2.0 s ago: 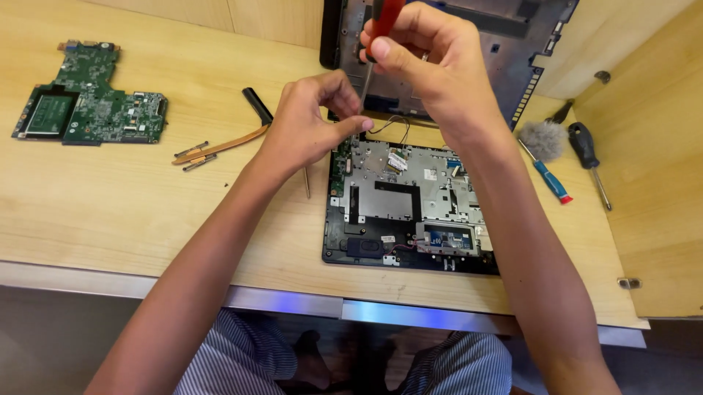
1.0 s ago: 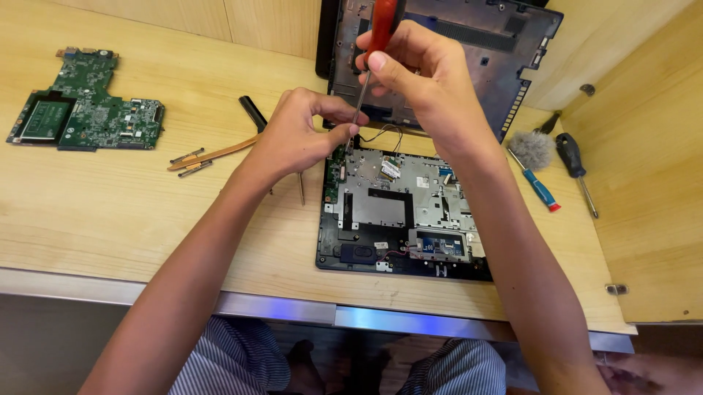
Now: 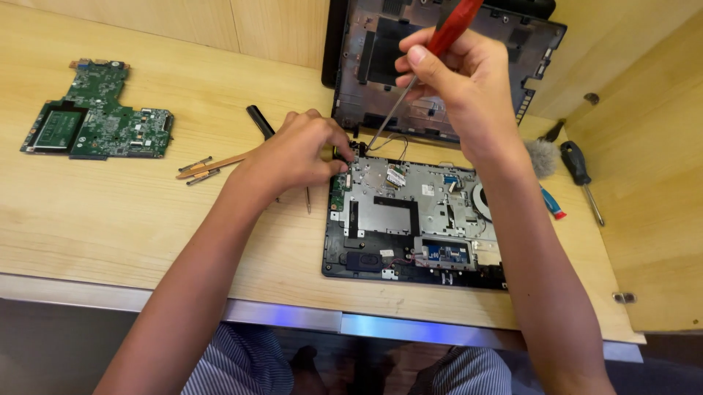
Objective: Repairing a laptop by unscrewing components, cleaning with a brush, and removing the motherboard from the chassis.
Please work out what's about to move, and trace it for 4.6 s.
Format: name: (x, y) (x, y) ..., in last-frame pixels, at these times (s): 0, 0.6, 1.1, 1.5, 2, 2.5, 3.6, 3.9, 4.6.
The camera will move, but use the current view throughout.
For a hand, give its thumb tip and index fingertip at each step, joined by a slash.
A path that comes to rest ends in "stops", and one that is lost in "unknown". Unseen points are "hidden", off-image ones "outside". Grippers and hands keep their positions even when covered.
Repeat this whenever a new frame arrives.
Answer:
red-handled screwdriver: (424, 66) (502, 123) (434, 166) (437, 159) (430, 165) (441, 175) stops
black-handled dusting brush: (548, 139) (548, 139) (548, 139) (548, 139) (548, 139) (548, 139) (556, 133) (596, 101) (490, 144)
small yellow and black power jack: (338, 151) (338, 151) (338, 151) (338, 151) (345, 148) (316, 121) (379, 122) (379, 130) (389, 135)
left hand: (343, 170)/(351, 161) (299, 124)/(300, 135) (243, 160)/(248, 168) (339, 171)/(318, 150) (349, 157)/(337, 148) (303, 114)/(315, 124) (370, 124)/(371, 119) (369, 132)/(371, 131) (383, 139)/(389, 118)
right hand: (411, 52)/(403, 47) (500, 96)/(485, 104) (406, 135)/(409, 142) (412, 136)/(426, 149) (407, 153)/(425, 159) (383, 150)/(388, 139) (548, 148)/(560, 129) (578, 105)/(601, 78) (441, 127)/(481, 131)

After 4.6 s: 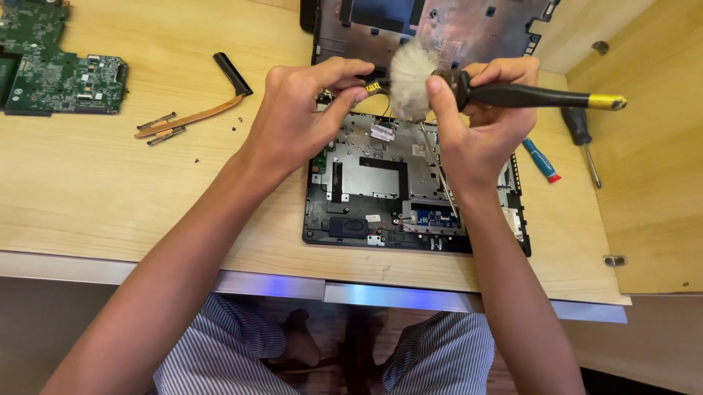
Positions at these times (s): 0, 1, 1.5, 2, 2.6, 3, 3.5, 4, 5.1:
black-handled dusting brush: (489, 92) (460, 98) (520, 102) (452, 124) (359, 206) (432, 121) (439, 107) (357, 140) (396, 106)
small yellow and black power jack: (373, 87) (258, 43) hidden hidden hidden hidden hidden hidden (144, 47)
small green USB port board: (320, 160) (320, 160) (325, 141) (328, 103) (340, 97) (325, 79) (103, 65) hidden (167, 65)
left hand: (367, 92)/(374, 66) (248, 56)/(270, 41) (356, 139)/(301, 137) (323, 83)/(313, 118) (336, 72)/(339, 93) (324, 56)/(335, 78) (176, 53)/(157, 59) (237, 52)/(209, 52) (307, 111)/(313, 95)
right hand: (434, 77)/(479, 81) (423, 78)/(427, 69) (491, 74)/(498, 65) (397, 112)/(406, 93) (320, 179)/(320, 181) (380, 113)/(393, 102) (396, 102)/(407, 89) (344, 138)/(325, 120) (367, 124)/(361, 109)

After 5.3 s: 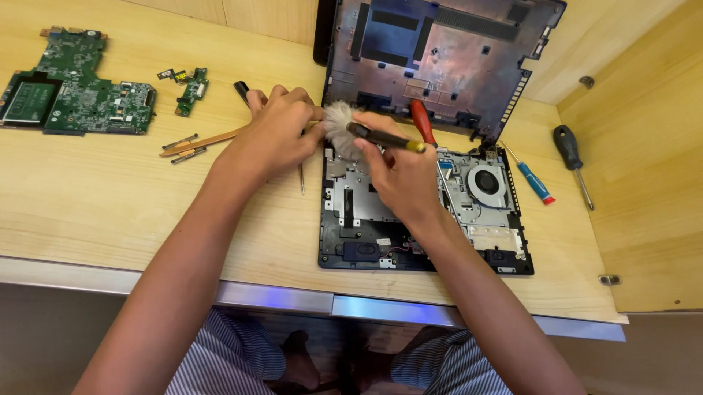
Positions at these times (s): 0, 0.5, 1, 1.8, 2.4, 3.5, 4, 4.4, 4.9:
black-handled dusting brush: (373, 135) (384, 114) (365, 103) (382, 108) (600, 194) (550, 142) (572, 146) (568, 143) (602, 147)
left hand: (321, 128)/(318, 137) (319, 131)/(324, 130) (317, 134)/(328, 133) (321, 132)/(324, 128) (299, 104)/(318, 106) (454, 192)/(455, 173) (491, 210)/(463, 172) (489, 208)/(465, 172) (491, 213)/(465, 173)
right hand: (356, 140)/(348, 119) (361, 127)/(367, 115) (345, 126)/(352, 114) (353, 115)/(361, 111) (598, 173)/(586, 205) (537, 137)/(558, 132) (565, 136)/(579, 130) (539, 146)/(556, 141) (563, 149)/(582, 145)

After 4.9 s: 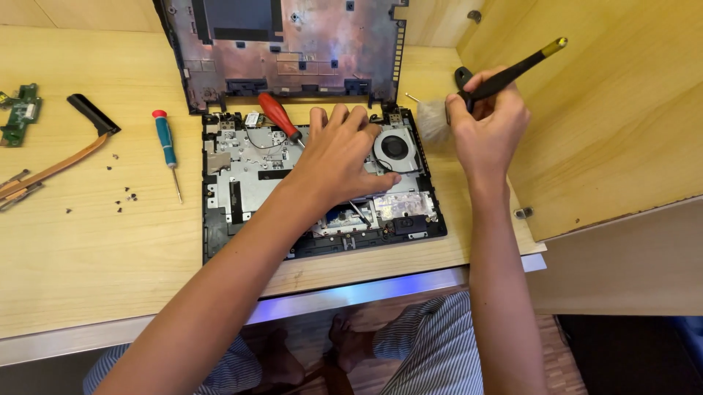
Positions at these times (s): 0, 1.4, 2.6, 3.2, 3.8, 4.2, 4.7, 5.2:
red-handled screwdriver: (302, 145) hidden (204, 79) (203, 78) (213, 65) (256, 98) (228, 141) (233, 135)
black-handled dusting brush: (485, 89) (365, 99) (315, 94) (329, 96) (354, 102) (348, 103) (306, 134) (332, 105)
white-labelled Wi-Fi card with wires: (254, 120) (254, 120) (254, 120) (254, 120) (254, 120) (269, 119) (246, 140) (246, 140)
left hand: (400, 180)/(370, 144) (252, 121)/(254, 137) (244, 93)/(237, 97) (238, 90)/(229, 93) (245, 91)/(244, 92) (261, 140)/(273, 138) (241, 166)/(236, 177) (238, 153)/(244, 124)
right hand: (452, 98)/(466, 91) (350, 118)/(346, 105) (305, 113)/(298, 104) (333, 102)/(326, 105) (332, 109)/(341, 112) (327, 110)/(333, 98) (279, 152)/(280, 146) (325, 117)/(319, 116)

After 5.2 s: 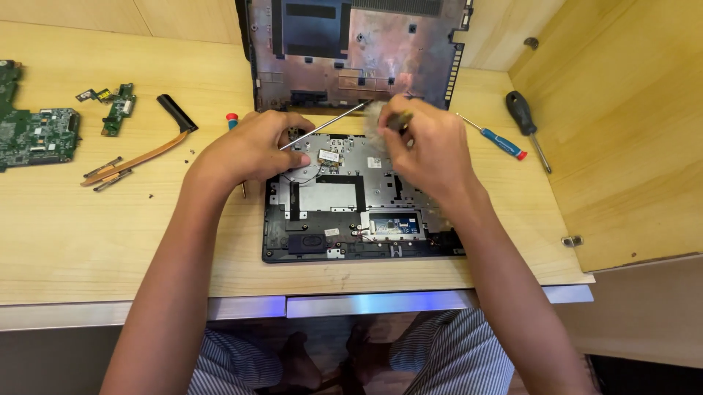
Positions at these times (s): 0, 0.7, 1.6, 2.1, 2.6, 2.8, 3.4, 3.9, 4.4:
black-handled dusting brush: (395, 121) (348, 175) (278, 207) (493, 193) (454, 192) (503, 194) (491, 224) (337, 270) (397, 240)
right hand: (386, 131)/(383, 130) (345, 178)/(334, 174) (259, 225)/(260, 224) (488, 202)/(495, 207) (430, 205)/(436, 199) (491, 204)/(497, 202) (477, 228)/(482, 225) (320, 277)/(323, 281) (389, 243)/(384, 244)

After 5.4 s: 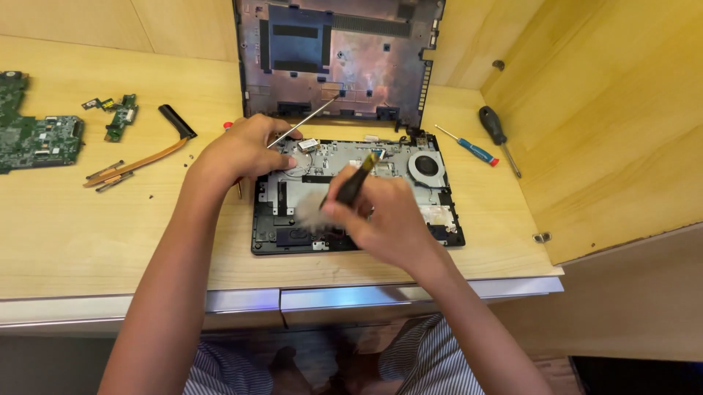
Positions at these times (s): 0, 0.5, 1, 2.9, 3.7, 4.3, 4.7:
red-handled screwdriver: (277, 140) (279, 140) (280, 143) hidden (337, 125) (486, 134) (468, 143)
black-handled dusting brush: (342, 196) (479, 139) (471, 125) (507, 185) (520, 205) stops
left hand: (290, 160)/(297, 139) (289, 160)/(296, 138) (291, 160)/(297, 136) outside (326, 93)/(314, 89) (159, 115)/(148, 119) (199, 139)/(170, 135)
right hand: (334, 200)/(340, 197) (465, 152)/(467, 146) (455, 125)/(470, 114) (468, 148)/(471, 165) (334, 157)/(345, 145) (501, 84)/(480, 98) (452, 125)/(459, 123)

